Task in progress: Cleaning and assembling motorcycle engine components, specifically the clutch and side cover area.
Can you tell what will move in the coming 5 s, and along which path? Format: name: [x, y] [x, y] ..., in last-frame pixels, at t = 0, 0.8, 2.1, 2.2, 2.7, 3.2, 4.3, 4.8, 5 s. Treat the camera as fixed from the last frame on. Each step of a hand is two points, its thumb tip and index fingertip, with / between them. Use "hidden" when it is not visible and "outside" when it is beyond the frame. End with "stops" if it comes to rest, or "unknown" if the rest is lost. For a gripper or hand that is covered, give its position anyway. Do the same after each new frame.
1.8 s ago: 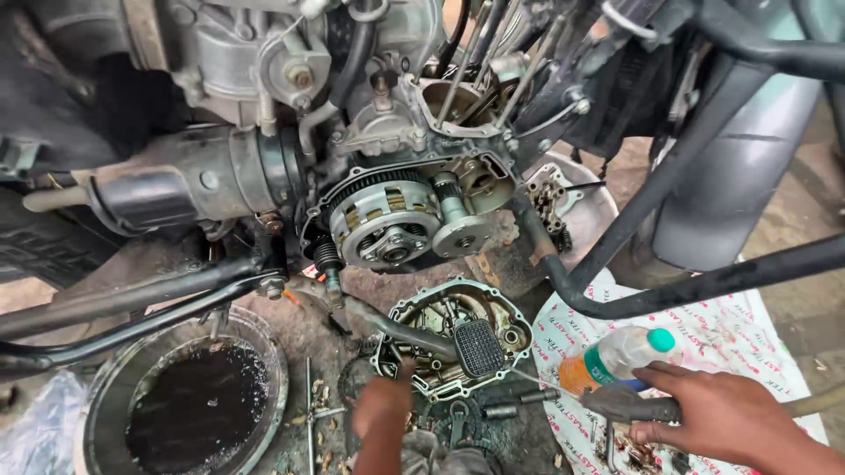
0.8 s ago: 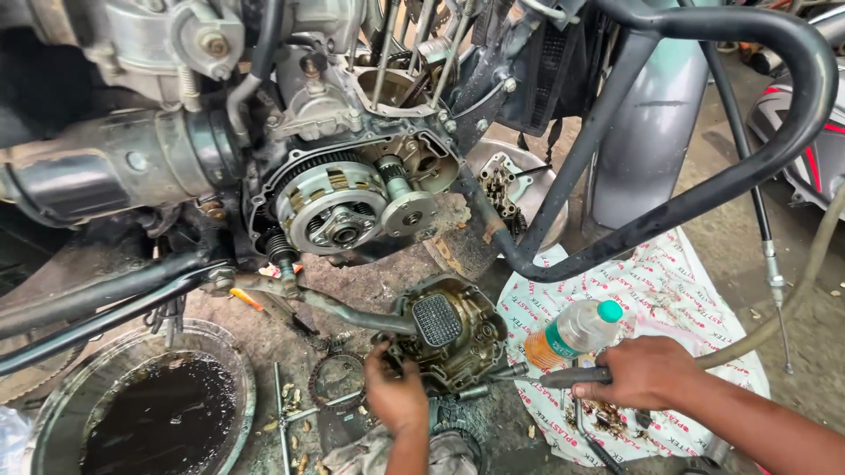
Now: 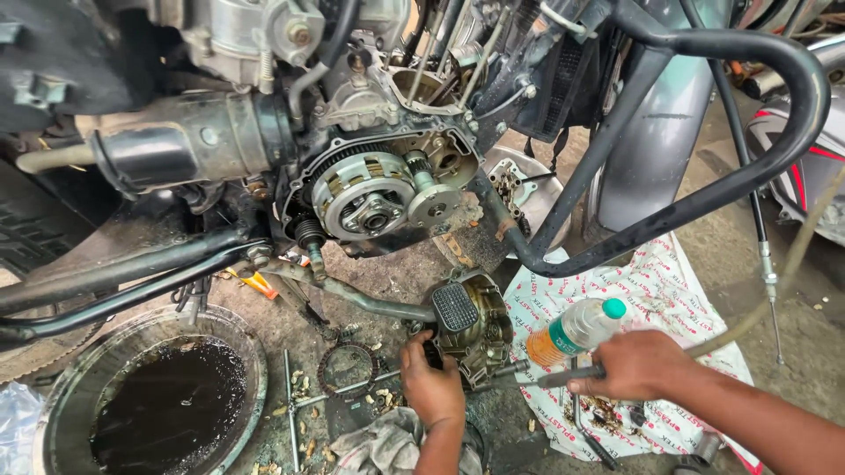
air blow gun with hose: [584, 375] [554, 342] [548, 319] [544, 335] [566, 333] [556, 309] [535, 313] [544, 294] [550, 305]
right hand: [570, 384]/[609, 374] [550, 361]/[579, 353] [533, 343]/[582, 342] [534, 340]/[587, 347] [549, 348]/[595, 337] [541, 322]/[601, 328] [523, 339]/[572, 339] [529, 306]/[582, 312] [542, 321]/[595, 324]

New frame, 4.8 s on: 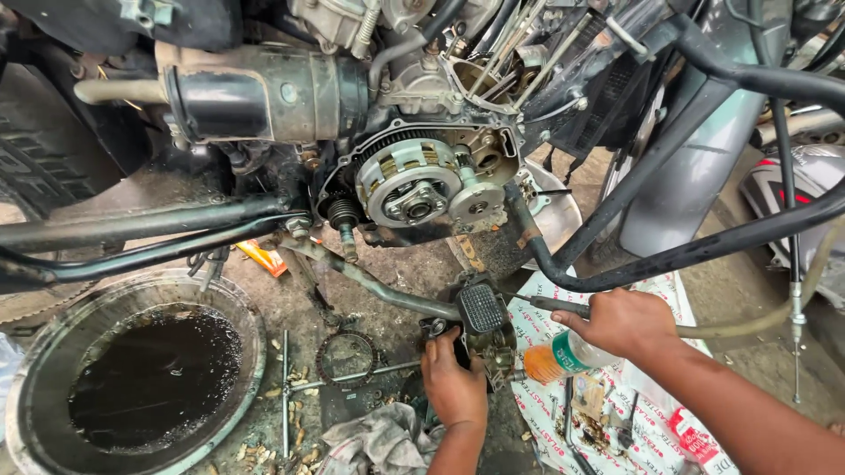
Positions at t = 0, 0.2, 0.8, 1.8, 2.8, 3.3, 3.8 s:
metal clutch side cover: [483, 336] [480, 341] [446, 340] [437, 327] [457, 343] stops
air blow gun with hose: [570, 307] [575, 320] [614, 421] [604, 437] [580, 387] [561, 369] [543, 353]
left hand: [475, 359]/[457, 331] [457, 361]/[441, 337] [394, 390]/[370, 377] [395, 376]/[369, 355] [432, 380]/[382, 349] [437, 393]/[383, 363] [438, 392]/[385, 362]
right hand: [556, 318]/[605, 330] [568, 334]/[618, 344] [628, 446]/[616, 402] [623, 464]/[603, 405] [574, 398]/[605, 391] [553, 383]/[593, 386] [531, 359]/[568, 359]

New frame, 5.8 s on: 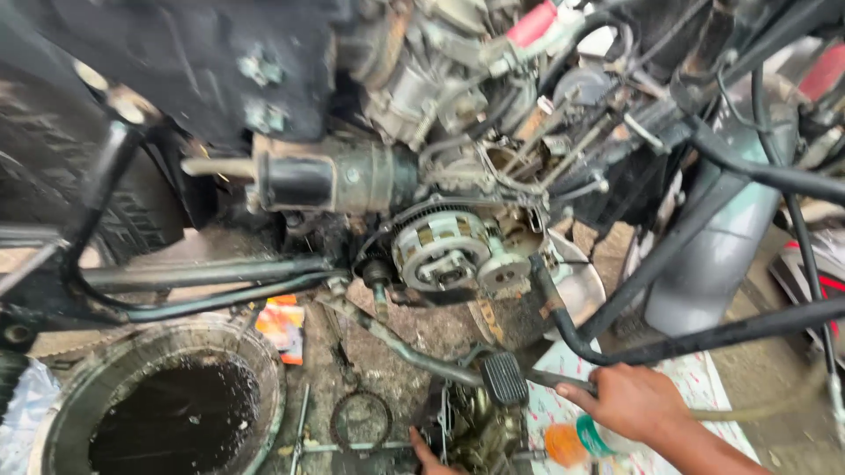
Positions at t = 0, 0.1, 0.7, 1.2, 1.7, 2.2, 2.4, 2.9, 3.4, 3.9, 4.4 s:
metal clutch side cover: hidden [476, 429] [475, 429] [473, 425] [474, 424] [473, 425] [474, 424] [471, 423] [466, 418] [445, 421] outside
air blow gun with hose: [570, 384] [566, 393] [580, 390] [584, 421] [569, 426] [560, 419] [559, 426] [569, 414] [573, 431] hidden hidden
right hand: [560, 390]/[605, 410] [557, 396]/[603, 414] [564, 398]/[613, 411] [570, 427]/[619, 430] [550, 440]/[600, 442] [546, 435]/[592, 440] [544, 440]/[591, 440] [551, 437]/[604, 443] [572, 440]/[615, 444] outside outside

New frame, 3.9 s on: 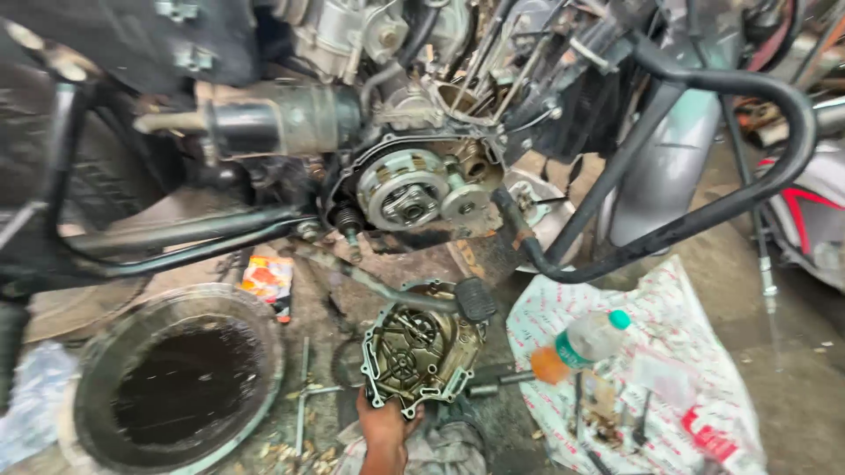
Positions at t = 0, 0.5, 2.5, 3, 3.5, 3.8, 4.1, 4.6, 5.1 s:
metal clutch side cover: [422, 350] [422, 460] [445, 274] [455, 271] [452, 270] [473, 271] [465, 274] stops
grey cloth rag: [409, 449] [409, 449] [409, 449] [369, 405] [444, 380] [395, 383] [417, 420] [474, 385] [505, 398]
left hand: [397, 394]/[369, 381] [337, 421]/[351, 375] [336, 287]/[333, 255] [345, 270]/[352, 266] [341, 283]/[335, 262] [346, 292]/[342, 269] [350, 295]/[353, 271] [352, 285]/[357, 261] [348, 286]/[352, 263]
right hand: [733, 462]/[720, 418] [706, 412]/[694, 376] unknown

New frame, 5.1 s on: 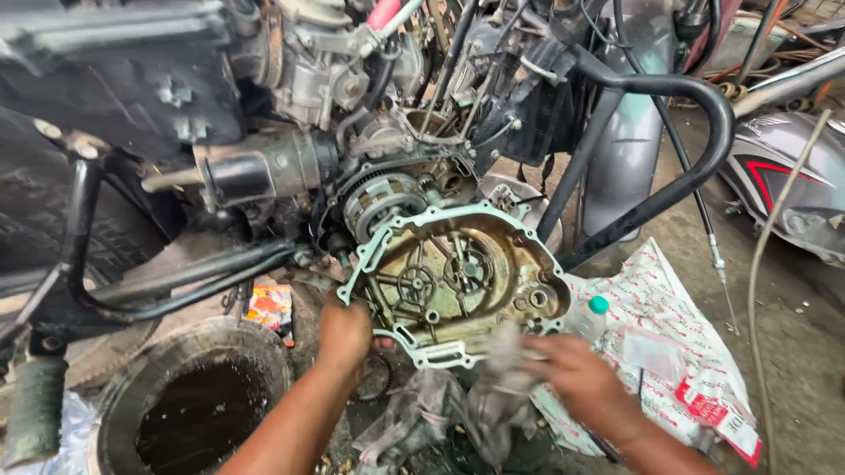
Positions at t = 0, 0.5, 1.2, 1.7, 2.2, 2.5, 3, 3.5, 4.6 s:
metal clutch side cover: [456, 286] [454, 290] [457, 320] [474, 323] [473, 321] [470, 321] [471, 308] [461, 306] [469, 307]
grey cloth rag: [504, 385] [495, 217] [488, 252] [479, 278] [496, 271] [499, 278] [512, 273] [563, 314] [525, 304]
left hand: [358, 304]/[359, 283] [356, 301]/[358, 287] [372, 303]/[364, 287] [380, 298]/[370, 277] [380, 305]/[366, 276] [383, 297]/[376, 276] [375, 298]/[367, 273] [369, 307]/[369, 294] [368, 294]/[372, 278]
right hand: [556, 372]/[530, 356] [513, 225]/[495, 203] [433, 257]/[428, 248] [418, 273]/[406, 258] [413, 275]/[395, 263] [408, 287]/[378, 275] [525, 237]/[508, 219] [568, 278]/[563, 260] [519, 302]/[503, 297]

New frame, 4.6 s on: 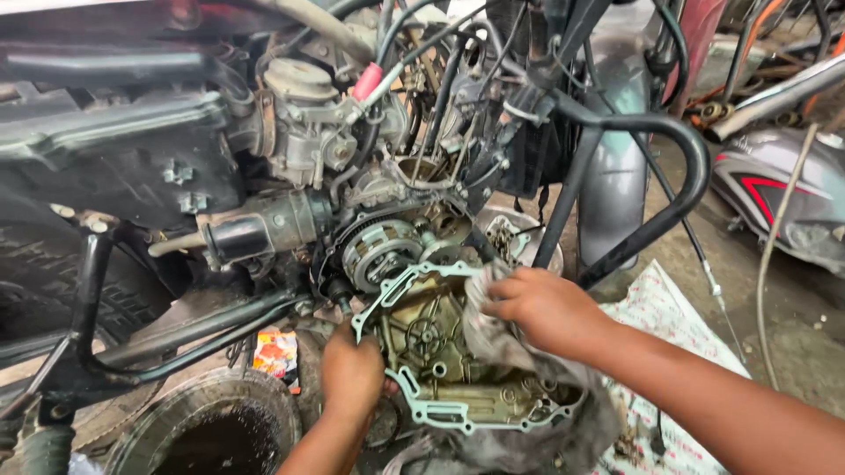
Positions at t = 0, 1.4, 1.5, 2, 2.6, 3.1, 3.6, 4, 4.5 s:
grey cloth rag: [526, 343] [513, 352] [527, 325] [524, 335] [493, 343] [490, 344] [522, 342] [532, 348] [528, 363]
left hand: [367, 342]/[371, 325] [380, 338]/[378, 297] [378, 335]/[378, 301] [385, 338]/[379, 300] [383, 345]/[376, 302] [381, 351]/[371, 309] [384, 354]/[375, 312] stops
right hand: [519, 342]/[502, 338] [499, 326]/[496, 312] [460, 317]/[458, 302] [451, 329]/[469, 316] [468, 307]/[454, 307] [478, 305]/[471, 294] [510, 297]/[510, 283] [486, 292]/[487, 285] [440, 317]/[440, 319]

